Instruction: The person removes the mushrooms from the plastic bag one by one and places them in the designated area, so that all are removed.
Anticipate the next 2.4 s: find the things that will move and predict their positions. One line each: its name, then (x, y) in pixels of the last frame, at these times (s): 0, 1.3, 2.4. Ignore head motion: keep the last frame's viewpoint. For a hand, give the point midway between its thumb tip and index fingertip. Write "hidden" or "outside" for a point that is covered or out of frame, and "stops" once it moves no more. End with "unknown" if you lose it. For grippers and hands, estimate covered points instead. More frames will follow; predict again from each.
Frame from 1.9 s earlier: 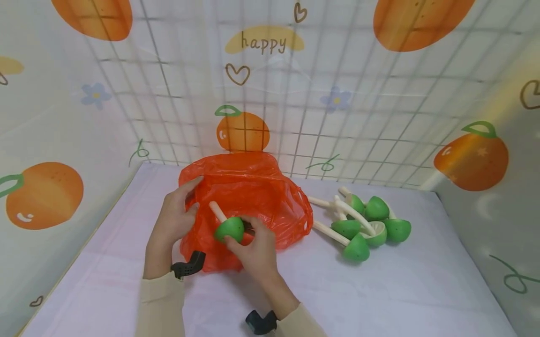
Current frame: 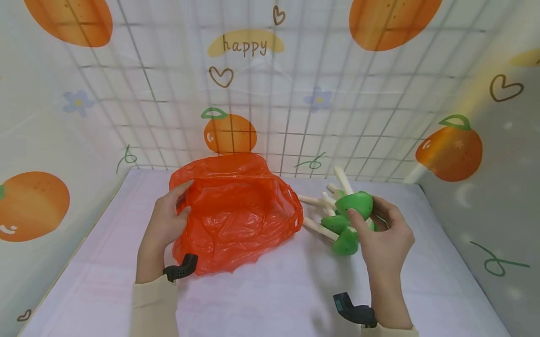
green-capped toy mushroom: (353, 201) (408, 240) (386, 244)
right hand: (374, 201) (430, 238) (406, 245)

